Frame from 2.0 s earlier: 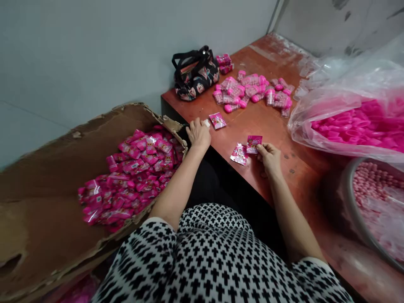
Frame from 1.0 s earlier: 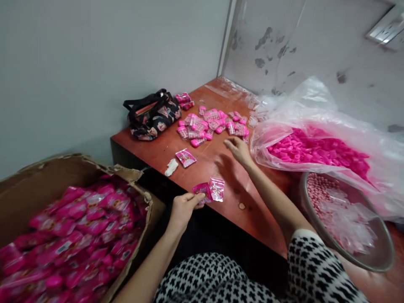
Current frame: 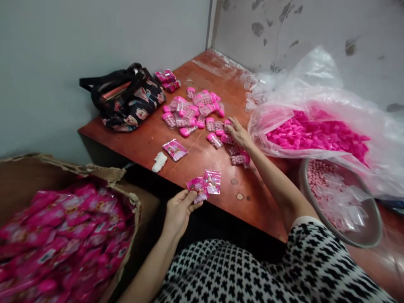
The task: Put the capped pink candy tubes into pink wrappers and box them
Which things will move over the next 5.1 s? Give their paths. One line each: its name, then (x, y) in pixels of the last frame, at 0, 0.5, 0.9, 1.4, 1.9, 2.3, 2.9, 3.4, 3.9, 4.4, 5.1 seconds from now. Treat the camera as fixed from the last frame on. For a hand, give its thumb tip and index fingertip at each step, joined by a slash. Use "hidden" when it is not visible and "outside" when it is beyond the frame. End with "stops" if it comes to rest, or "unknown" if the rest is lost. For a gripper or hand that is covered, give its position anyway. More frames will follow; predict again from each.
pink printed wrapper: (198, 188) (230, 208) (224, 212) (200, 199) (198, 202) (197, 195) (206, 194) (214, 192) (211, 196) (211, 199) (207, 201)
pink-capped candy tube: (238, 159) (245, 173) (244, 173) (242, 160) (246, 153) (229, 225) (222, 225) (225, 224) (224, 225) (223, 228) (220, 229)
pink-capped candy tube: (246, 158) (271, 192) stops
pink-capped candy tube: (234, 150) (245, 158) stops
left hand: (198, 192)/(197, 192) (233, 213)/(229, 199) (227, 211)/(222, 214) (203, 199)/(202, 199) (198, 201)/(198, 202) (197, 194)/(197, 195) (211, 198)/(211, 195) (222, 204)/(220, 206) (222, 207)/(221, 210) (222, 210)/(220, 214) (219, 214)/(216, 217)
right hand: (228, 126)/(228, 118) (230, 205)/(229, 199) (238, 172)/(241, 177) (238, 162)/(247, 157) (242, 155)/(250, 151) (233, 210)/(227, 209) (223, 213)/(218, 209) (226, 210)/(220, 209) (224, 211)/(221, 205) (222, 214)/(221, 210) (223, 221)/(220, 208)

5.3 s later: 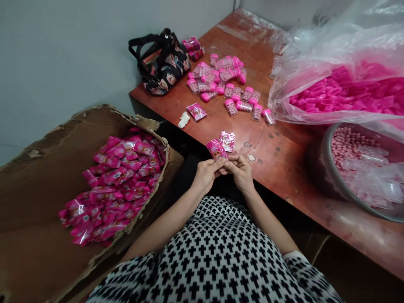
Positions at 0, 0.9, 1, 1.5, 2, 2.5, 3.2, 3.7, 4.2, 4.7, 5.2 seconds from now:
pink-capped candy tube: (269, 117) (269, 117) (269, 117) (269, 117) (270, 121) (238, 158) (237, 158) (233, 158) (228, 157) (231, 154) (231, 155)
left hand: (225, 158)/(226, 164) (228, 145)/(230, 141) (228, 145)/(231, 140) (234, 148)/(232, 150) (224, 141)/(222, 145) (229, 139)/(227, 142) (240, 148)/(238, 153) unknown
right hand: (226, 162)/(229, 159) (242, 147)/(241, 148) (239, 144)/(243, 139) (247, 128)/(247, 131) (265, 126)/(270, 126) (236, 158)/(237, 164) (236, 156)/(236, 162) (244, 149)/(240, 154) (243, 144)/(241, 143) (232, 160)/(233, 158) (232, 163)/(232, 161)

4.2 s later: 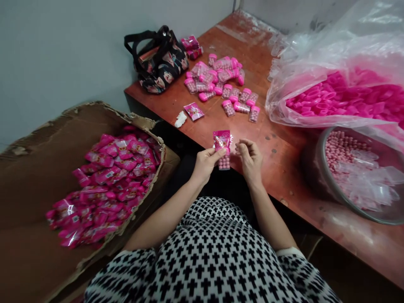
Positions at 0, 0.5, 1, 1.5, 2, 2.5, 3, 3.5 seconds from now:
pink printed wrapper: (222, 141) (220, 137) (219, 140) (218, 142) (218, 145) (218, 146) (218, 156) (200, 160)
pink-capped candy tube: (224, 159) (227, 155) (227, 157) (225, 160) (223, 162) (222, 161) (221, 162) (202, 162)
left hand: (228, 151)/(228, 157) (227, 146)/(225, 151) (227, 149)/(224, 155) (225, 154)/(224, 159) (225, 157)/(223, 164) (224, 157)/(225, 164) (223, 161)/(225, 169) (206, 166)/(211, 173)
right hand: (239, 147)/(238, 145) (228, 162)/(229, 160) (228, 165)/(228, 163) (226, 167)/(227, 166) (226, 167)/(227, 167) (226, 166)/(227, 164) (224, 167)/(226, 167) (205, 166)/(212, 163)

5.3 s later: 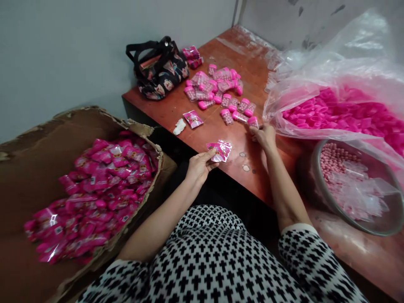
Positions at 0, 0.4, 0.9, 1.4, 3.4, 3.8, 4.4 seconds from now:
pink printed wrapper: (217, 151) (224, 159) (221, 156) (218, 153) (226, 150) (235, 164) (213, 160)
pink-capped candy tube: (254, 125) (231, 150) (233, 145) (229, 174) (255, 158) (240, 148) (233, 183)
left hand: (217, 149)/(215, 153) (229, 159)/(227, 162) (223, 158)/(222, 162) (218, 151)/(218, 154) (226, 157)/(227, 161) unknown
right hand: (251, 128)/(252, 132) (233, 150)/(236, 150) (234, 147)/(237, 147) (228, 175)/(230, 174) (251, 160)/(248, 162) (239, 150)/(238, 153) (235, 182)/(236, 182)

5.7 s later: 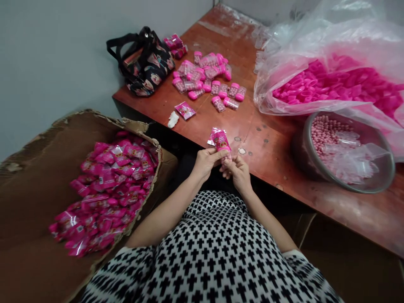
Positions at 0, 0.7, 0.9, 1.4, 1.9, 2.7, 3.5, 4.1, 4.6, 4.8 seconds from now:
pink printed wrapper: (221, 143) (206, 145) hidden hidden hidden hidden hidden hidden hidden hidden
pink printed wrapper: hidden (218, 137) (218, 137) (219, 136) (218, 137) (195, 134) (215, 131) (218, 128) (217, 130) (215, 130)
pink-capped candy tube: (225, 157) (208, 149) hidden hidden hidden hidden hidden hidden hidden hidden
pink-capped candy tube: (218, 104) (218, 104) (218, 104) (218, 104) (218, 104) (223, 123) (223, 148) (224, 145) (220, 141) (218, 138)
left hand: (230, 151)/(227, 156) (206, 152)/(209, 155) (173, 143)/(181, 138) (219, 142)/(222, 138) (219, 141)/(220, 143) (194, 131)/(197, 135) (218, 133)/(218, 137) (225, 136)/(224, 143) (224, 138)/(224, 145) (220, 138)/(219, 145)
right hand: (226, 159)/(227, 162) (219, 157)/(222, 158) (224, 152)/(225, 156) (229, 141)/(231, 144) (221, 136)/(225, 130) (220, 124)/(224, 129) (221, 149)/(222, 151) stops

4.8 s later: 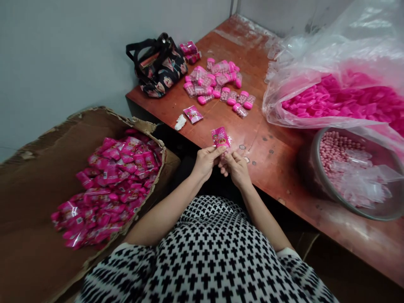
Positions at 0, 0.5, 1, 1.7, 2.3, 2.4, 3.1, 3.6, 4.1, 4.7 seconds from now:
pink printed wrapper: (221, 139) (184, 139) hidden hidden hidden hidden hidden hidden hidden hidden
pink printed wrapper: hidden (221, 143) (222, 142) (223, 145) (207, 140) (206, 138) (220, 136) (219, 138) (222, 137) (209, 145)
pink-capped candy tube: (223, 146) (184, 140) hidden hidden hidden hidden hidden hidden hidden hidden
pink-capped candy tube: (239, 110) (239, 110) (239, 110) (239, 110) (240, 123) (234, 139) (227, 153) (225, 154) (224, 149) (212, 150)
left hand: (225, 147)/(223, 153) (187, 148)/(195, 149) (224, 147)/(225, 142) (223, 147)/(223, 149) (206, 136)/(205, 140) (206, 135)/(206, 138) (225, 141)/(224, 140) (226, 144)/(225, 150) (228, 148)/(225, 153) (221, 157)/(221, 161)
right hand: (227, 155)/(225, 157) (221, 152)/(223, 153) (233, 147)/(233, 151) (227, 136)/(228, 134) (240, 119)/(238, 128) (234, 139)/(233, 146) (228, 155)/(225, 160) (227, 154)/(224, 159) (227, 153)/(224, 157) (218, 155)/(223, 154)

